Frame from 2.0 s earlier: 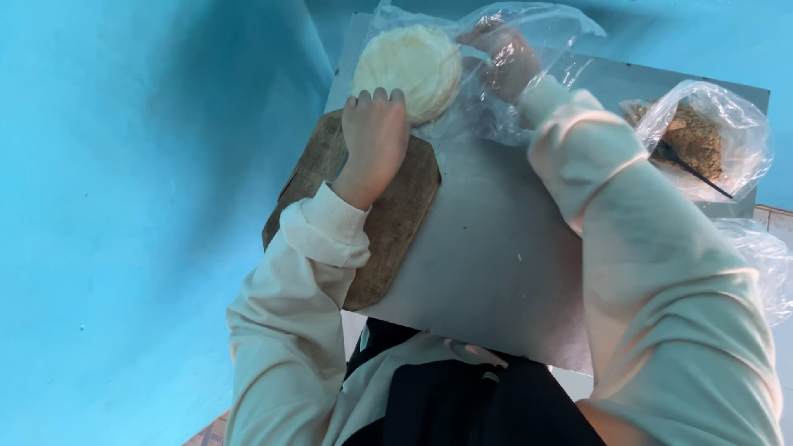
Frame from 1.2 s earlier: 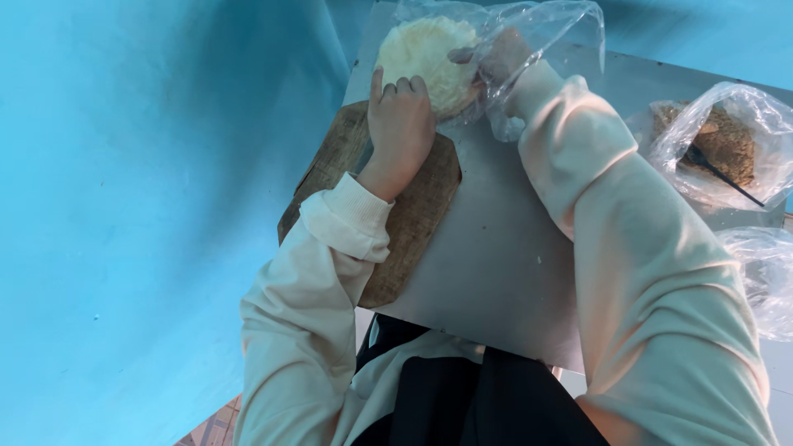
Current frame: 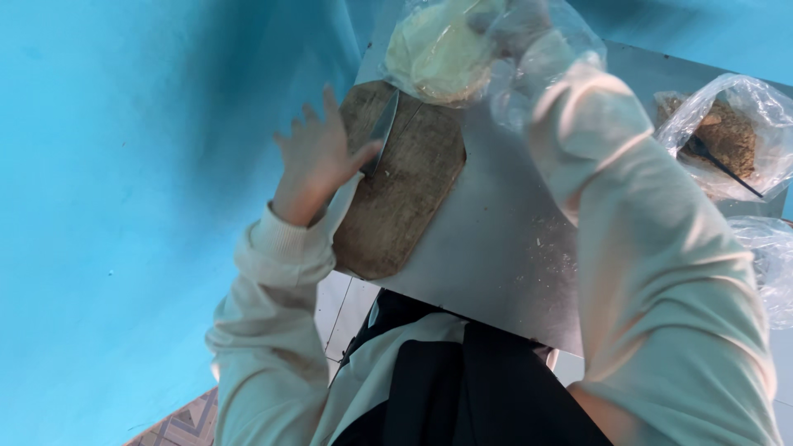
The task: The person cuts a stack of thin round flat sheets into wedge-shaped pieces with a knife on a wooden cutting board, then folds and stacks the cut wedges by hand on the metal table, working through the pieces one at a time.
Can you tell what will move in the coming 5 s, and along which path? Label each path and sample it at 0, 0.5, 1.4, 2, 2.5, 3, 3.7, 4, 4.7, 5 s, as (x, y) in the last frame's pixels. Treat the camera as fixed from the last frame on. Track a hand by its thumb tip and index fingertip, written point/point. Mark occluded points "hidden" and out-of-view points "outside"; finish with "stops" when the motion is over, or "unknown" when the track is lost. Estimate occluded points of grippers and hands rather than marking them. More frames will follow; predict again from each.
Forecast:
stack of thin round pastry sheets: (446, 43) (513, 73) (778, 188) (602, 258) (520, 239) (514, 244) (534, 223) (534, 223) (526, 232) (524, 233)
white-handled kitchen knife: (375, 146) (375, 146) (375, 146) (512, 190) (457, 147) (445, 202) (596, 263) (602, 251) (607, 229) (582, 217)
wooden cutting board: (390, 181) (389, 182) (523, 228) (518, 226) (528, 224) stops
left hand: (389, 140)/(327, 67) (392, 178)/(314, 96) (527, 230)/(535, 125) (483, 217)/(462, 193) (448, 192)/(433, 173) (434, 225)/(409, 218) (544, 323)/(540, 288) (518, 247)/(514, 235) (511, 201)/(513, 182) (518, 205)/(523, 183)

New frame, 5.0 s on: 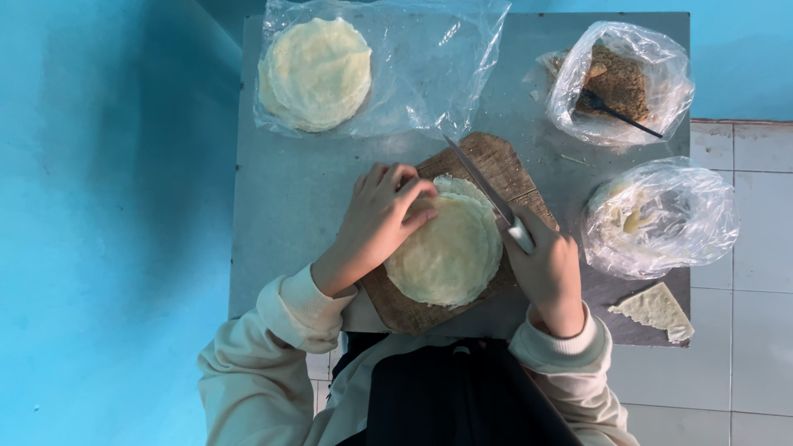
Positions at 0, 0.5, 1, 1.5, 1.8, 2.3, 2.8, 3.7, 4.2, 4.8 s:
stack of thin round pastry sheets: (444, 243) (444, 251) (444, 245) (451, 301) (455, 328) (452, 274) (447, 242) (447, 236) stops
white-handled kitchen knife: (498, 207) (478, 205) (463, 249) (498, 325) (517, 352) (502, 238) (475, 187) (531, 226) (522, 239) (478, 268)
left hand: (433, 214)/(430, 193) (433, 229)/(433, 216) (419, 265)/(428, 238) (426, 339)/(432, 322) (435, 356)/(447, 341) (436, 276)/(439, 247) (424, 210)/(424, 211) (416, 240)/(404, 217) (444, 287)/(444, 269) (449, 295)/(451, 277)
right hand: (500, 225)/(509, 214) (476, 234)/(490, 197) (482, 274)/(488, 245) (513, 342)/(517, 304) (523, 361)/(531, 330) (502, 263)/(518, 249) (476, 207)/(492, 192) (530, 251)/(540, 238) (522, 281)/(539, 264) (508, 308)/(514, 295)

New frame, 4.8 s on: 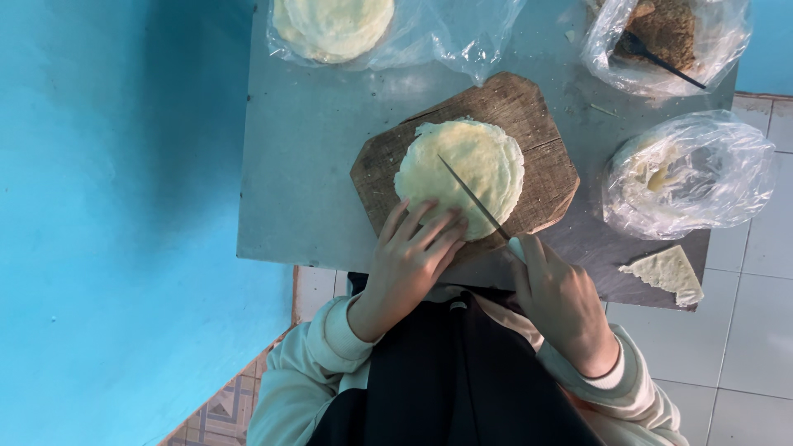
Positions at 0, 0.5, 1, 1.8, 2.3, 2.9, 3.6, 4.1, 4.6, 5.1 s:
left hand: (457, 243)/(461, 225) (419, 217)/(452, 175) (465, 217)/(448, 171) (473, 216)/(433, 172) (470, 214)/(431, 170) (472, 216)/(432, 173) (477, 213)/(434, 172) (478, 213)/(435, 171) (478, 213)/(435, 170) (451, 212)/(517, 146)
right hand: (516, 261)/(523, 248) (514, 258)/(527, 251) (521, 267)/(533, 258) (520, 271)/(540, 267) (522, 275)/(538, 266) (530, 282)/(544, 270) (521, 266)/(531, 245) (513, 256)/(530, 249) (517, 259)/(536, 252) (511, 261)/(532, 255)

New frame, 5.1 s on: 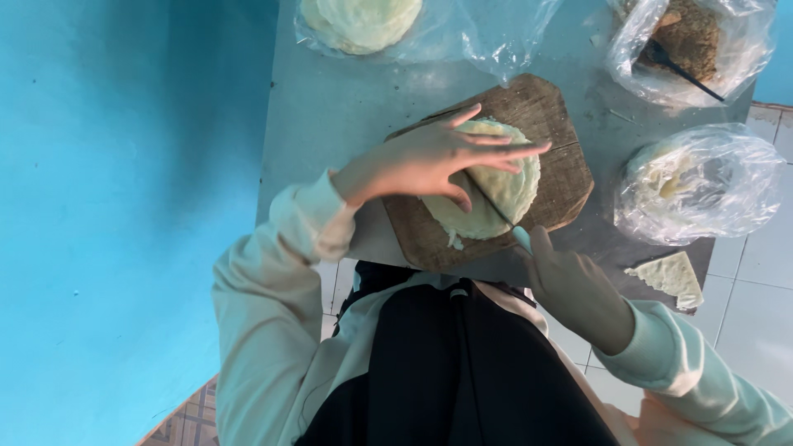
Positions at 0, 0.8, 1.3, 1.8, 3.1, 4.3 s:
white-handled kitchen knife: (498, 212) (499, 223) (508, 234) (566, 259) (482, 198) (480, 201)
left hand: (467, 206)/(539, 146) (461, 211)/(534, 131) (461, 214)/(532, 136) (463, 205)/(529, 116) (449, 202)/(526, 111) (440, 198)/(527, 124)
right hand: (521, 257)/(541, 252) (527, 271)/(546, 265) (540, 291)/(556, 282) (579, 313)/(598, 303) (498, 238)/(520, 234) (493, 247)/(516, 236)

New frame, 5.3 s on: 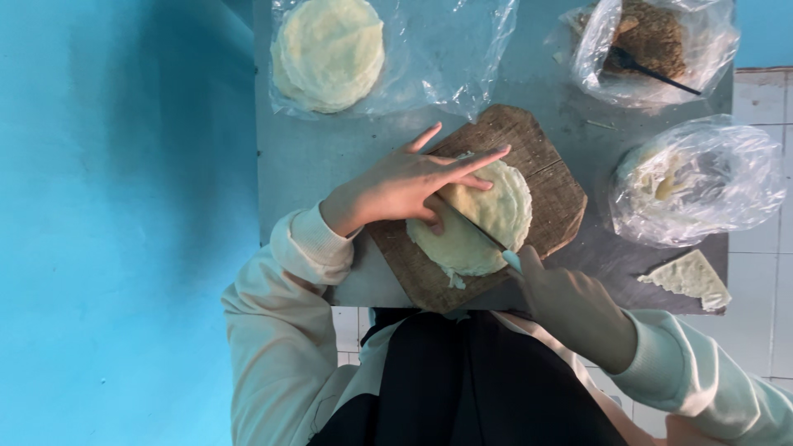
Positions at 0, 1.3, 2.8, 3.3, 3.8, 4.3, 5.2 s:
stack of thin round pastry sheets: (471, 216) (473, 213) (470, 206) (470, 202) (478, 194) (486, 206) (477, 209)
white-handled kitchen knife: (487, 237) (555, 211) (498, 130) stops
left hand: (437, 233)/(504, 152) (460, 180)/(453, 117) (475, 190)/(477, 132) (451, 186)/(431, 165) (462, 160)/(453, 141) (458, 197)/(438, 170) (469, 183)/(447, 164)
right hand: (513, 277)/(529, 265) (569, 240)/(584, 222) (487, 165)/(496, 139) (502, 159)/(496, 135) (514, 156)/(521, 134) (525, 186)/(530, 165) (526, 192)/(532, 177)

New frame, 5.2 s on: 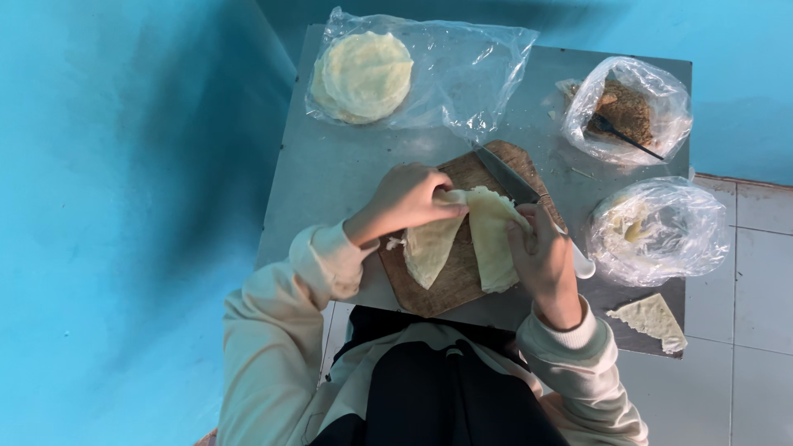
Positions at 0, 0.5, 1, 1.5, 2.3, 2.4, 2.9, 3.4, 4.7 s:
stack of thin round pastry sheets: (468, 232) (470, 233) (473, 235) (472, 233) (473, 238) (473, 239) (473, 237) (474, 235) (481, 244)
white-handled kitchen knife: (527, 195) (527, 195) (533, 197) (479, 240) (470, 228) (470, 230) (468, 218) (470, 215) (525, 188)
left hand: (463, 211)/(446, 192) (457, 206)/(452, 191) (467, 201)/(465, 170) (466, 198)/(459, 153) (462, 198)/(456, 154) (462, 199)/(456, 155) (461, 199)/(453, 160) (461, 200)/(459, 162) (489, 242)/(503, 201)
right hand: (512, 226)/(519, 214) (515, 223)/(530, 207) (558, 230)/(571, 219) (503, 303)/(500, 259) (476, 297)/(482, 243) (473, 297)/(479, 243) (469, 295)/(475, 237) (470, 291)/(484, 232) (535, 232)/(549, 202)

